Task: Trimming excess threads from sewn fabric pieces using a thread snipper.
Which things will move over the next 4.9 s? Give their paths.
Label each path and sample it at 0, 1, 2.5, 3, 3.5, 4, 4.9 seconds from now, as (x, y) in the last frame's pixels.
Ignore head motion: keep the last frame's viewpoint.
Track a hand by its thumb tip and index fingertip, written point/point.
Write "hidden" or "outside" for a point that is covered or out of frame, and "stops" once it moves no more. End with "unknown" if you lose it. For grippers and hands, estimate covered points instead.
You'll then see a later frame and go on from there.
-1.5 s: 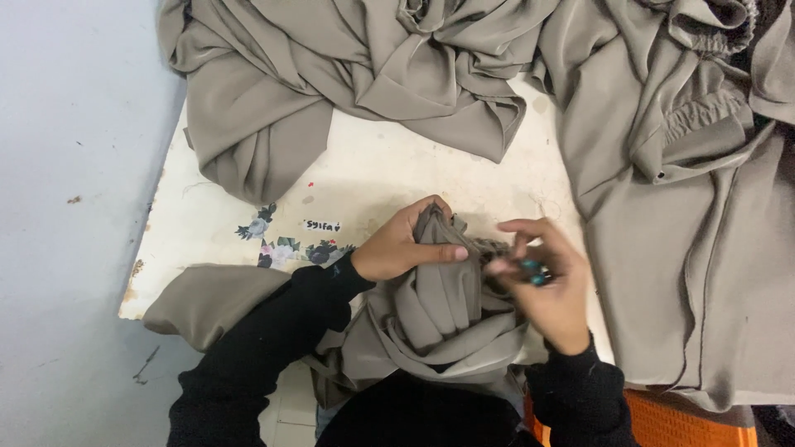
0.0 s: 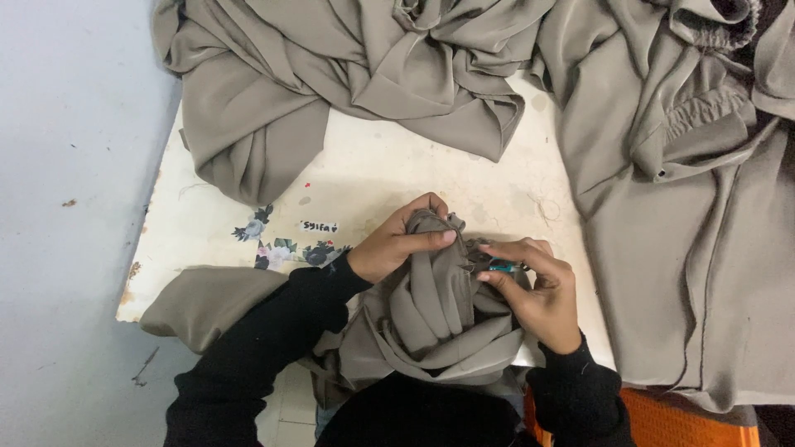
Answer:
teal-handled thread snipper: (501, 266) (610, 262) (505, 283) (469, 270) (466, 269) (467, 269) (490, 302)
taupe garment with elastic cuffs: (437, 304) (442, 305) (420, 313) (419, 311) (419, 310) (420, 309) (431, 303)
left hand: (456, 231)/(448, 220) (456, 226)/(466, 220) (433, 226)/(441, 240) (438, 235)/(437, 248) (439, 236)/(438, 250) (439, 231)/(441, 244) (461, 283)/(463, 258)
right hand: (473, 277)/(485, 253) (568, 248)/(565, 257) (487, 280)/(501, 264) (462, 271)/(473, 256) (462, 271)/(474, 256) (467, 266)/(477, 259) (505, 271)/(498, 266)

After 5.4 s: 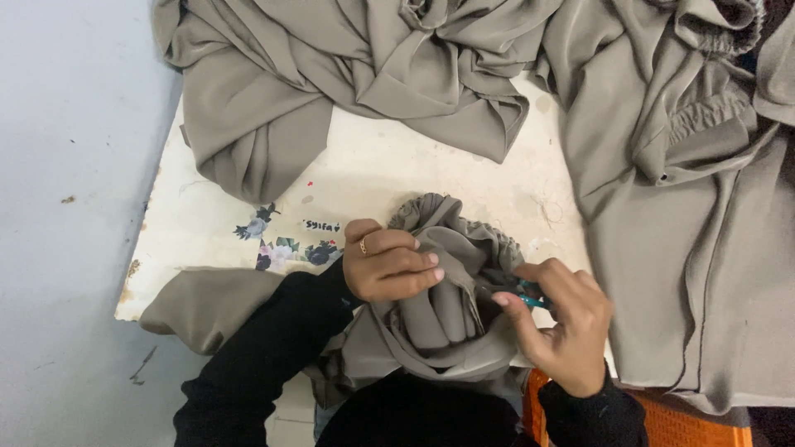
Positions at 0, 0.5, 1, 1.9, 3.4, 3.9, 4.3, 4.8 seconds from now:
teal-handled thread snipper: (522, 297) (522, 291) (516, 290) (510, 313) hidden hidden hidden outside
left hand: (443, 253)/(440, 273) (437, 264)/(431, 282) (436, 261)/(431, 278) (447, 223)/(441, 216) (636, 422)/(671, 313) (607, 428)/(619, 409) (596, 414)/(635, 387) (463, 192)/(474, 163)
right hand: (497, 290)/(509, 281) (479, 311)/(492, 252) (488, 294)/(498, 286) (470, 308)/(481, 299) unknown

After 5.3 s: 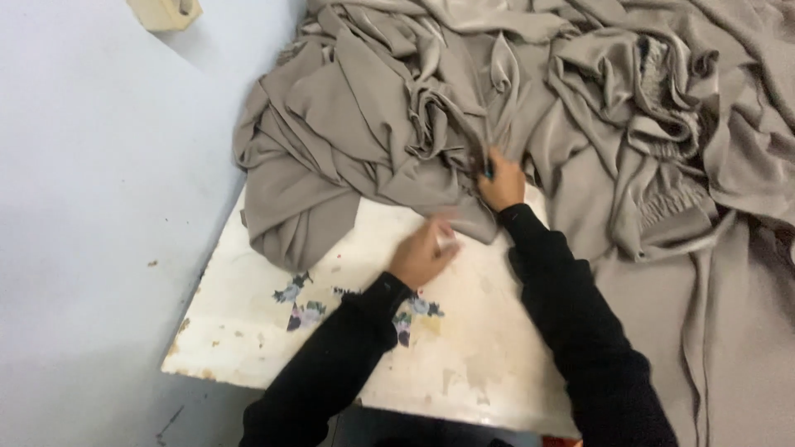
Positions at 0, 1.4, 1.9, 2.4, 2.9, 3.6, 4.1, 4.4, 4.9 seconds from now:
teal-handled thread snipper: (488, 166) hidden (532, 251) (541, 257) (547, 244) (526, 263) (541, 274) (570, 246) (526, 280)
taupe garment with wide hem: (441, 139) (526, 183) (449, 204) (442, 195) stops
left hand: (458, 253)/(449, 234) (185, 122)/(174, 96) (497, 269)/(497, 227) (462, 243)/(472, 254) (485, 262)/(455, 255) (477, 259)/(458, 251) (478, 273)/(471, 262) (475, 266)/(470, 253) (496, 288)/(483, 255)
right hand: (485, 179)/(486, 160) outside/(773, 238) (513, 275)/(511, 231) (518, 263)/(519, 256) (523, 256)/(539, 225) (516, 259)/(521, 256) (519, 266)/(516, 258) (539, 250)/(554, 235) (513, 272)/(518, 266)

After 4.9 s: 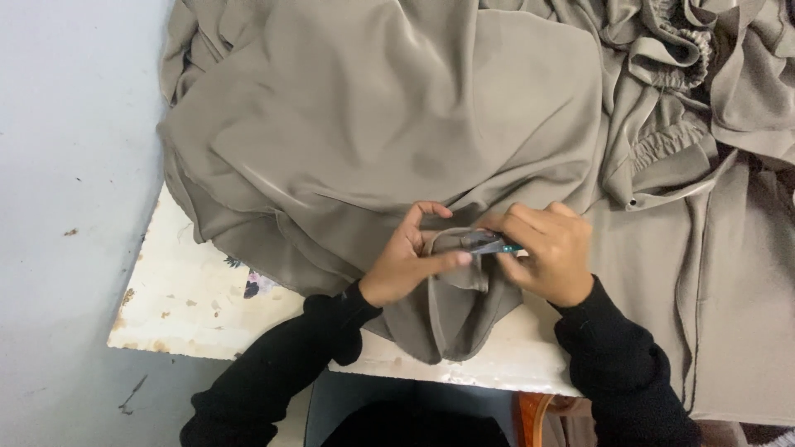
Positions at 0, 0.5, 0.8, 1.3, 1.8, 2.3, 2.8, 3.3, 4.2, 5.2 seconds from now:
teal-handled thread snipper: (494, 246) (500, 247) (526, 231) (491, 230) (491, 232) (474, 239) (475, 239) (467, 241) (495, 259) (465, 242)
left hand: (462, 255)/(450, 215) (461, 257)/(444, 209) (450, 243)/(428, 191) (449, 238)/(421, 179) (451, 242)/(422, 180) (456, 252)/(430, 186) (456, 251)/(428, 183) (453, 253)/(427, 184) (441, 230)/(435, 247) (444, 234)/(423, 257)
right hand: (480, 238)/(487, 230) (472, 240)/(468, 234) (487, 230)/(498, 206) (479, 229)/(489, 224) (480, 230)/(488, 225) (466, 238)/(473, 228) (476, 236)/(482, 228) (470, 241)/(479, 234) (476, 248)/(479, 246) (469, 244)/(473, 235)

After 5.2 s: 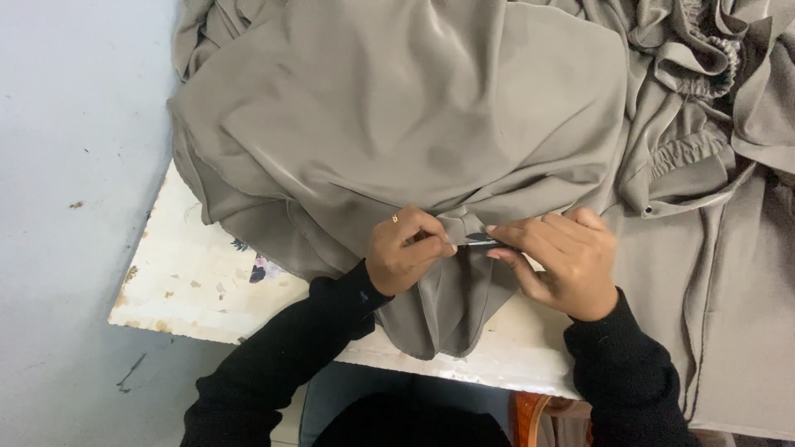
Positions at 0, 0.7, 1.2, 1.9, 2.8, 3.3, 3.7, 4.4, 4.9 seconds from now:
teal-handled thread snipper: (484, 241) (538, 230) (594, 206) (511, 221) (528, 226) (499, 225) (536, 230) (537, 226) (550, 233)
left hand: (463, 231)/(440, 253) (460, 231)/(461, 225) (430, 191)/(436, 204) (440, 213)/(439, 204) (448, 212)/(449, 190) (450, 224)/(453, 194) (462, 227)/(463, 190) (453, 222)/(458, 185) (461, 243)/(477, 205)
right hand: (489, 243)/(493, 234) (506, 225)/(504, 212) (560, 202)/(561, 210) (503, 227)/(509, 214) (508, 225)/(517, 204) (504, 229)/(506, 216) (517, 227)/(517, 208) (520, 224)/(530, 207) (511, 238)/(524, 227)

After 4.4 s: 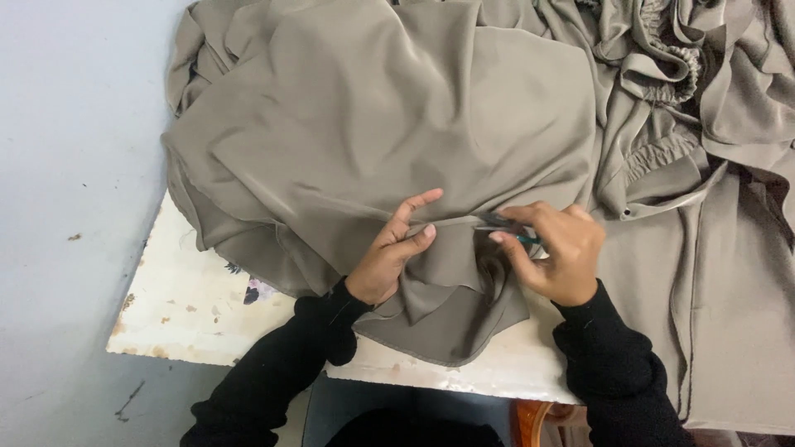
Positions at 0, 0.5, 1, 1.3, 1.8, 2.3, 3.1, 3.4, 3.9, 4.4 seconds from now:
teal-handled thread snipper: (509, 231) (523, 237) (600, 198) (493, 256) (513, 238) (475, 237) (470, 240) (456, 236) (452, 234) (490, 250)
left hand: (433, 231)/(438, 197) (439, 251)/(454, 215) (408, 244)/(418, 236) (443, 271)/(452, 256) (463, 262)/(435, 248) (455, 253)/(419, 237) (460, 256)/(427, 237) (458, 259)/(424, 242) (455, 259)/(422, 241) (452, 254)/(419, 247)
right hand: (492, 229)/(502, 213) (488, 244)/(499, 233) (589, 201)/(584, 175) (463, 265)/(458, 233) (478, 238)/(479, 221) (461, 242)/(468, 225) (458, 244)/(464, 230) (461, 237)/(464, 230) (468, 233)/(462, 232) (457, 253)/(460, 234)

